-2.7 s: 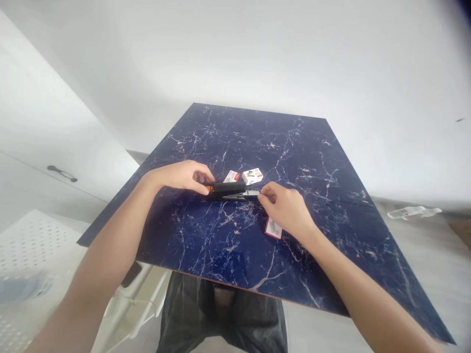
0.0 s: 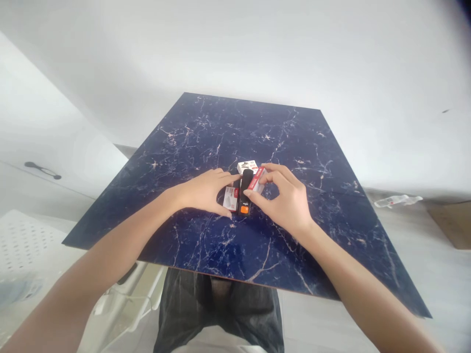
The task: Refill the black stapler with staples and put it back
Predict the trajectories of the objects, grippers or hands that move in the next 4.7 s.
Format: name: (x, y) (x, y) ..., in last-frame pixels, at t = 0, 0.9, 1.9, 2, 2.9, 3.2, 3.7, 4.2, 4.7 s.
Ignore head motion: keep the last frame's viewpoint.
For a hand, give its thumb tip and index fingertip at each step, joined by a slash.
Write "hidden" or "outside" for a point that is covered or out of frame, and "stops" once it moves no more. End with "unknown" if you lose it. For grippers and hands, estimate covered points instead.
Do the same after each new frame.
black stapler with orange button: (245, 192) (245, 192) (247, 192) (247, 192) (247, 191) (247, 192) (247, 189) (296, 180) (364, 167)
red and white staple box: (230, 198) (229, 199) (233, 199) (233, 200) (233, 200) (233, 199) (232, 200) (281, 189) (347, 178)
red and white staple box: (257, 179) (256, 175) hidden hidden hidden hidden (256, 201) hidden hidden
small white box with black picture: (247, 167) (247, 167) (247, 167) (247, 167) (234, 178) (234, 176) (234, 177) (281, 175) (343, 166)
left hand: (232, 214)/(245, 179) (228, 210)/(235, 196) (233, 212)/(232, 197) (234, 188)/(232, 188) (228, 189)/(239, 172) (223, 214)/(240, 177) (227, 215)/(245, 180) (277, 203)/(292, 159) (347, 192)/(348, 155)
right hand: (252, 189)/(260, 186) (256, 179)/(255, 183) (253, 181)/(262, 197) (255, 183)/(261, 199) (250, 184)/(261, 199) (252, 185)/(254, 193) (242, 204)/(246, 180) (294, 191)/(294, 182) (359, 178)/(363, 164)

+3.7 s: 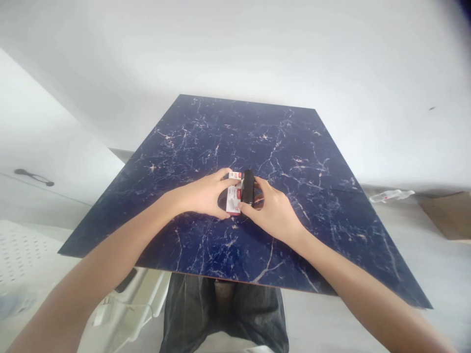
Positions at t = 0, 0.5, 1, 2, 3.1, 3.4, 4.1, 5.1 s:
black stapler with orange button: (248, 188) (296, 178) (360, 163) (364, 168) (364, 168) (364, 168) (364, 168) (357, 168)
red and white staple box: (233, 200) (281, 188) (344, 174) stops
small white box with black picture: (235, 177) (281, 173) (340, 163) (336, 160) stops
left hand: (229, 216)/(245, 180) (278, 202)/(291, 157) (345, 188)/(344, 152) (253, 192)/(265, 178) (252, 190)/(260, 186) (250, 190)/(258, 186) (250, 190)/(259, 185) (254, 191)/(262, 190)
right hand: (244, 204)/(247, 179) (294, 189)/(294, 180) (356, 174)/(359, 160) (246, 202)/(247, 169) (249, 198)/(246, 172) (249, 198)/(246, 174) (250, 196)/(245, 173) (346, 163)/(358, 162)

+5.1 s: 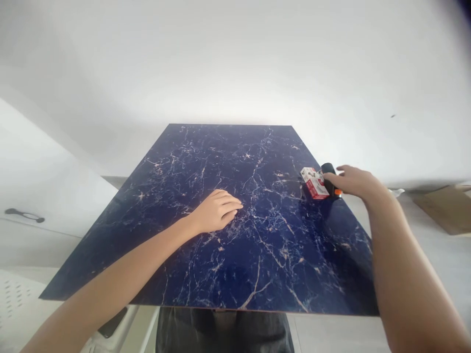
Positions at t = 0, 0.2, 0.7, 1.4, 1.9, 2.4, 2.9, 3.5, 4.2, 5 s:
black stapler with orange button: (330, 179) (328, 179) (241, 177) (167, 191) (169, 189) (173, 187) (172, 186) (171, 186) (167, 184) (170, 187)
red and white staple box: (317, 188) (314, 188) (230, 189) (155, 203) (155, 205) hidden hidden hidden hidden (164, 178)
small white box with black picture: (309, 175) (306, 174) (226, 175) (161, 186) (161, 186) hidden hidden hidden hidden hidden
silver strip of staples: hidden hidden hidden hidden hidden hidden hidden (196, 180) (186, 181) (186, 191)
left hand: (237, 211)/(246, 209) (236, 212)/(247, 206) (163, 178)/(168, 170) (163, 202)/(165, 176) (171, 198)/(170, 175) (173, 192)/(178, 182) (171, 190)/(176, 183) (171, 188)/(175, 180) (175, 187)/(175, 177) (165, 182)/(163, 170)
right hand: (322, 175)/(334, 172) (320, 181)/(325, 182) (238, 180)/(246, 172) (176, 155)/(177, 167) (179, 166)/(176, 171) (194, 173)/(189, 178) (201, 178)/(193, 184) (202, 162)/(199, 166) (194, 179)/(186, 177) (189, 176)/(187, 168)

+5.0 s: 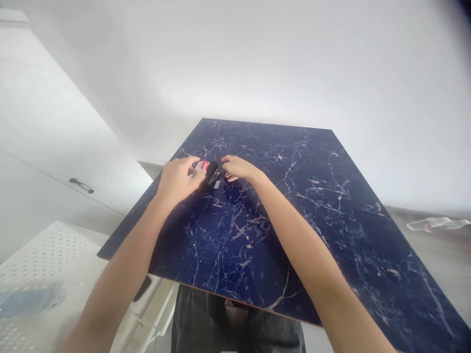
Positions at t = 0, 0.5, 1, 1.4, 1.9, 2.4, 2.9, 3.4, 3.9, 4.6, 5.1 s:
black stapler with orange button: (209, 176) (209, 175) (208, 174) (208, 174) (199, 172) (199, 173) (199, 173) (201, 171) (203, 170) (242, 202) (239, 203)
red and white staple box: (199, 168) (185, 182) (185, 182) (185, 182) (185, 182) (187, 184) (187, 184) (187, 184) (207, 188) (233, 193) (222, 198)
red and white staple box: (230, 176) (222, 184) (225, 182) (223, 181) (221, 180) (218, 179) (218, 179) (218, 179) (215, 180) (246, 222) (243, 224)
small white box with black picture: hidden hidden (202, 167) (202, 167) (195, 166) (195, 167) (195, 167) hidden hidden (253, 191) (249, 190)
left hand: (203, 171)/(202, 160) (225, 189)/(223, 173) (234, 191)/(236, 176) (236, 194)/(237, 181) (228, 184)/(226, 173) (275, 227)/(282, 203) (265, 223)/(270, 220) (227, 173)/(231, 168) (207, 179)/(208, 167) (223, 210)/(233, 197) (216, 207)/(222, 198)
right hand: (223, 169)/(220, 161) (227, 163)/(223, 158) (246, 163)/(242, 156) (266, 211)/(254, 208) (266, 218)/(256, 215) (254, 237)/(254, 198) (253, 235)/(252, 202) (256, 228)/(254, 200) (256, 227)/(253, 206) (262, 217)/(258, 197) (260, 213)/(250, 209)

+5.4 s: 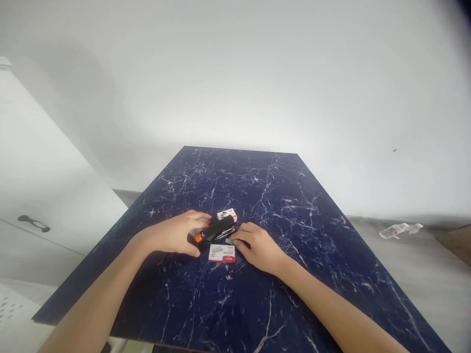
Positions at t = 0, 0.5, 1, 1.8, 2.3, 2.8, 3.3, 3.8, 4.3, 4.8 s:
red and white staple box: (205, 222) (196, 225) stops
silver strip of staples: (230, 241) (230, 241) (230, 241) (234, 241) (240, 241) (245, 227) stops
left hand: (199, 254)/(215, 230) (208, 238)/(212, 231) (206, 238)/(205, 233) stops
right hand: (237, 239)/(230, 240) (240, 233)/(241, 234) (262, 229)/(257, 230) (239, 245)/(236, 248) (245, 244)/(238, 243) (249, 228)/(247, 227) (247, 229)/(244, 233) (249, 232)/(246, 236) (248, 231)/(246, 236) (248, 231)/(241, 231)

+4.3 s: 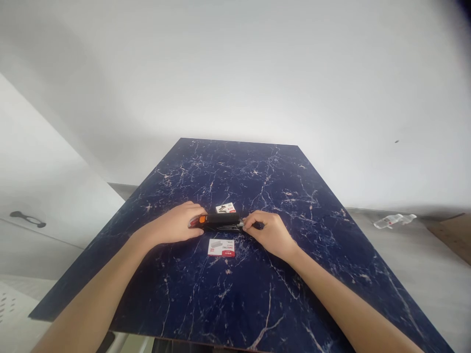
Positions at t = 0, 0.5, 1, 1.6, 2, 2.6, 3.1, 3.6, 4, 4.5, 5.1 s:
black stapler with orange button: (219, 222) (219, 221) (219, 221) (219, 221) (221, 222) (249, 222) stops
red and white staple box: (194, 222) (194, 222) (194, 222) (194, 222) (194, 222) (194, 222) (194, 222) (194, 222) (190, 229) (219, 234) (236, 238)
red and white staple box: (222, 247) (222, 247) (222, 247) (222, 247) (222, 247) (232, 253) (236, 241) (238, 244) stops
small white box with black picture: (225, 209) (225, 209) (225, 209) (225, 209) (225, 209) (225, 209) (225, 209) (235, 214) stops
left hand: (204, 231)/(204, 225) (205, 231)/(203, 226) (205, 232)/(204, 226) (204, 231)/(204, 225) (205, 232)/(203, 228) (237, 264)/(243, 234) (238, 245)/(242, 230) (226, 222)/(230, 212) (185, 231)/(199, 213) (216, 239)/(225, 220) (236, 257)/(244, 236)
right hand: (247, 225)/(246, 230) (247, 225)/(240, 225) (249, 223)/(246, 223) (249, 226)/(244, 225) (242, 239)/(241, 215) (249, 218)/(257, 197) (249, 219)/(248, 203) (249, 221)/(247, 208) stops

